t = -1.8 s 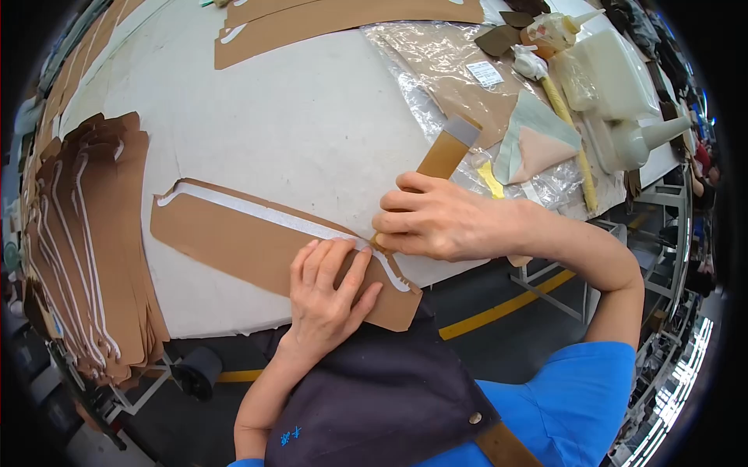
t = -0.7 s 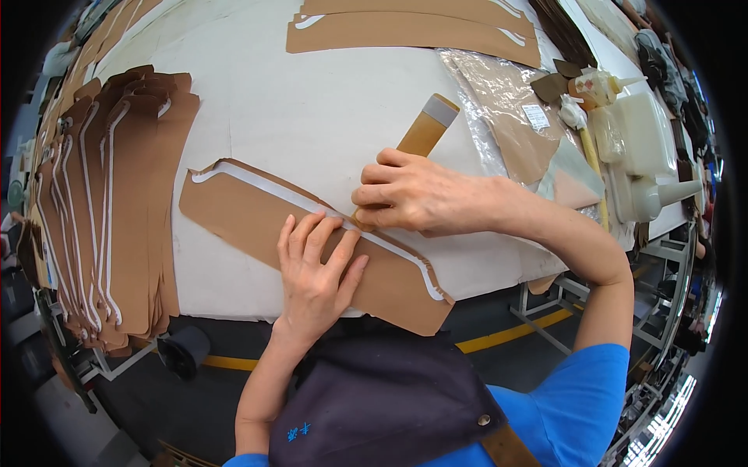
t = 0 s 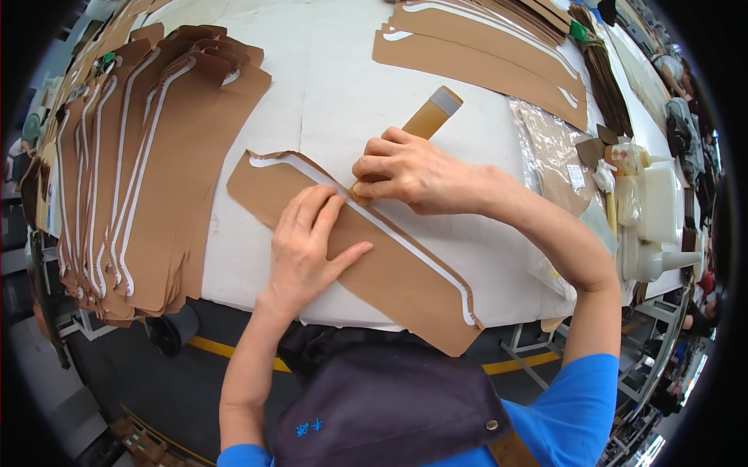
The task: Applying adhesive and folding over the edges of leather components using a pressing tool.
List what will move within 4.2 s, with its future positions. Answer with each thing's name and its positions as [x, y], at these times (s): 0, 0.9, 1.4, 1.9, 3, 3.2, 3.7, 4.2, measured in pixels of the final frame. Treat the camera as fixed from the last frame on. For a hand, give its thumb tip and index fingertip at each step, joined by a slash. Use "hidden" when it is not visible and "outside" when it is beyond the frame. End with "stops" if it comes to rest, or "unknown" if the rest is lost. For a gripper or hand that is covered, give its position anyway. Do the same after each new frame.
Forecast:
flat bamboo pressing tool with taped end: [409, 140] [429, 186] [407, 163] [376, 148] [549, 205] [543, 201] stops
tan leather panel with white tape: [356, 248] [383, 293] [379, 292] [377, 287] [387, 296] [387, 297] [383, 298] [398, 301]
left hand: [363, 244]/[342, 201] [381, 289]/[364, 244] [375, 280]/[356, 234] [370, 279]/[357, 239] [348, 255]/[339, 233] [349, 255]/[340, 235] [349, 257]/[338, 235] [352, 251]/[358, 219]
right hand: [386, 193]/[370, 196] [405, 232]/[380, 230] [387, 216]/[366, 217] [378, 207]/[356, 213] [501, 201]/[488, 177] [401, 235]/[366, 216] [372, 231]/[331, 217] [494, 229]/[484, 215]

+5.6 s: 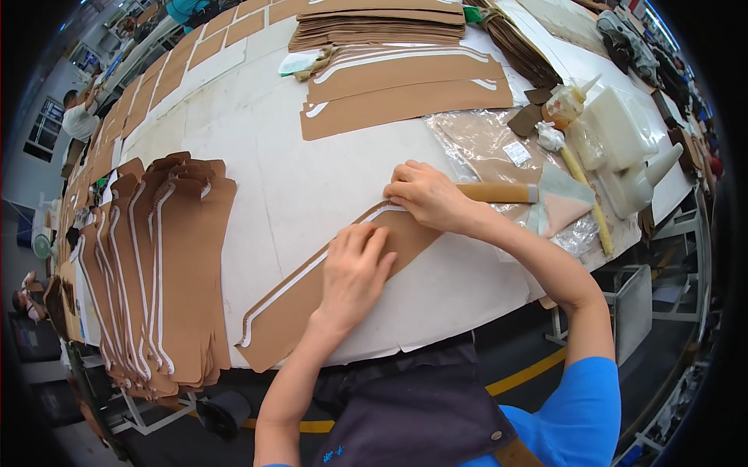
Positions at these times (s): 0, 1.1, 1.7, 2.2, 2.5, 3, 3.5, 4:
left hand: [390, 254]/[385, 235] [403, 286]/[402, 263] [401, 284]/[400, 260] [402, 285]/[399, 260] [397, 279]/[390, 249] [397, 270]/[392, 242] [396, 265]/[392, 241] [392, 268]/[399, 242]
right hand: [398, 199]/[389, 196] [399, 236]/[405, 233] [398, 237]/[404, 231] [393, 235]/[400, 230] [412, 228]/[414, 223] [414, 243]/[415, 239] [406, 235]/[412, 230] [408, 235]/[412, 230]

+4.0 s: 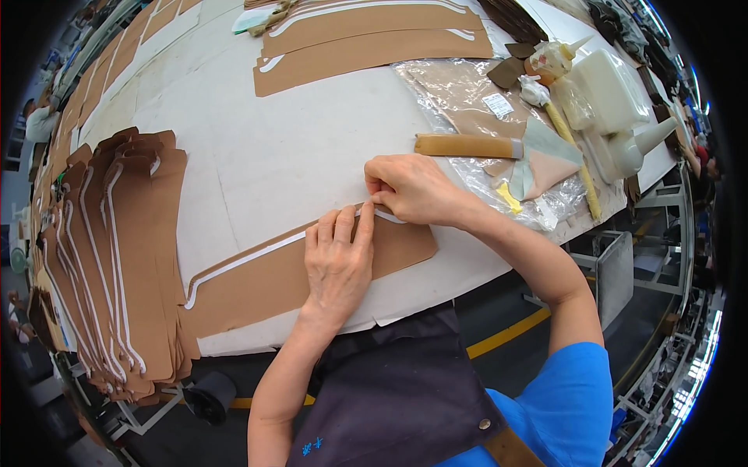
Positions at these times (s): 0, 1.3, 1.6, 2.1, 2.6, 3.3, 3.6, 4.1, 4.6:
tan leather panel with white tape: [310, 266] [312, 264] [306, 269] [116, 256] [132, 254] stops
tan leather panel with white tape: [372, 49] [372, 49] [372, 49] [369, 52] [369, 49] [634, 109] [359, 241] [313, 243] [305, 250]
left hand: [362, 232]/[369, 202] [277, 247]/[262, 223] [265, 265]/[256, 255] [103, 298]/[97, 291] [245, 75]/[265, 50] [314, 64]/[306, 56] [241, 153]/[308, 191] [223, 250]/[222, 232] [408, 209]/[410, 200]
right hand: [378, 195]/[382, 189] [419, 139]/[422, 139] [442, 133]/[444, 132] [353, 70]/[351, 66] [339, 81]/[335, 79] unknown

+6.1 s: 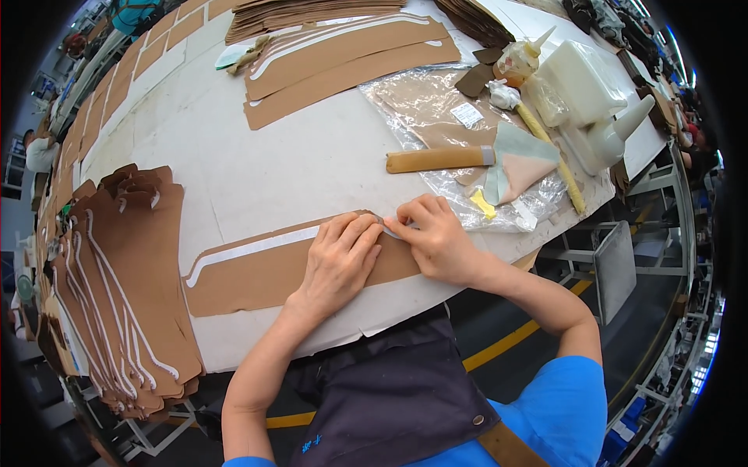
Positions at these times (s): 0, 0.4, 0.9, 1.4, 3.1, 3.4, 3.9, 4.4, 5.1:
flat bamboo pressing tool with taped end: [441, 159] [441, 159] [441, 159] [441, 159] [441, 159] [441, 159] [426, 166] [449, 244] [447, 235]
tan leather panel with white tape: [306, 266] [296, 266] [331, 271] [338, 278] [356, 280] [347, 271] [302, 268] [294, 274] [291, 280]
left hand: [374, 247]/[379, 225] [344, 262]/[350, 251] [263, 288]/[257, 277] [261, 287]/[246, 276] [252, 283]/[243, 264] [235, 273]/[232, 265] [197, 240]/[187, 229] [375, 282]/[373, 263] [381, 295]/[380, 268]
right hand: [410, 241]/[391, 222] [429, 243]/[412, 223] [372, 234]/[362, 228] [262, 248]/[262, 243] [279, 262]/[251, 265] [357, 189]/[332, 173] [408, 187]/[394, 160] [435, 265]/[411, 243] [427, 271]/[406, 258]

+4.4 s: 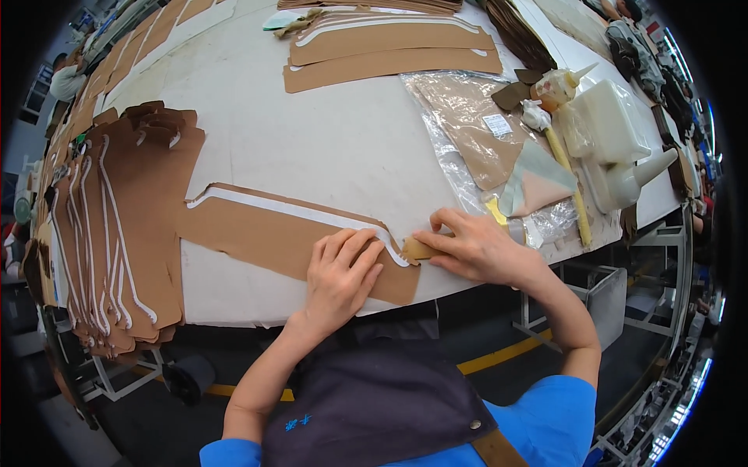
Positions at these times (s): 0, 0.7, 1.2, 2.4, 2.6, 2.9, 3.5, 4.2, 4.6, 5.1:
flat bamboo pressing tool with taped end: [456, 243] [456, 233] [452, 229] [419, 200] [405, 192] [385, 180] [316, 155] [294, 163] [286, 171] [257, 158]
tan leather panel with white tape: [298, 239] [293, 245] [293, 246] [290, 248] [290, 249] [287, 250] [288, 249] [305, 271] [299, 278] [293, 274]
left hand: [376, 265]/[379, 245] [379, 279]/[384, 252] [381, 288]/[385, 259] [366, 281]/[359, 252] [354, 274]/[345, 247] [335, 264]/[326, 238] [282, 232]/[272, 212] [309, 259]/[272, 223] [291, 256]/[261, 224] [290, 255]/[259, 224]
right hand: [437, 261]/[420, 234] [429, 265]/[412, 247] [427, 267]/[409, 247] [406, 252]/[387, 240] [394, 246]/[379, 236] [378, 233]/[355, 231] [323, 200]/[307, 204] [312, 203]/[287, 210] [311, 205]/[286, 214] [290, 193]/[272, 205]

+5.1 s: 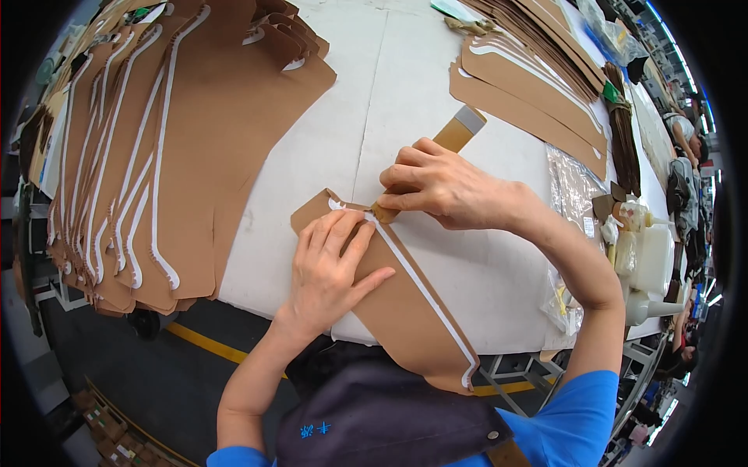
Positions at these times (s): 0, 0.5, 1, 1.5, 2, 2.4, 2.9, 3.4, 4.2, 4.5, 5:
flat bamboo pressing tool with taped end: [429, 161] [406, 147] [536, 210] [574, 242] stops
tan leather panel with white tape: [388, 292] [387, 290] [407, 307] [413, 250] [338, 188] [337, 183] [334, 182] [352, 176] [226, 155] stops
tan leather panel with white tape: [538, 88] [538, 88] [538, 88] [538, 88] [538, 88] [538, 88] [538, 88] [537, 96] [698, 130] [471, 266] [414, 249]
left hand: [386, 268]/[370, 222] [383, 269]/[370, 225] [382, 247]/[384, 211] [288, 190]/[284, 186] [218, 229]/[212, 212] [254, 260]/[234, 235] [269, 220]/[253, 183] [301, 195]/[277, 181] [335, 178]/[340, 163] [401, 221]/[399, 213] [317, 194]/[324, 177]
right hand: [415, 203]/[391, 207] [393, 198]/[378, 205] [519, 212]/[515, 192] [530, 162]/[531, 152] [357, 228]/[330, 215] [274, 251]/[254, 222] [394, 151]/[377, 130] [506, 105]/[504, 97] [689, 149]/[685, 138] [402, 305]/[393, 285] [491, 265]/[492, 249]

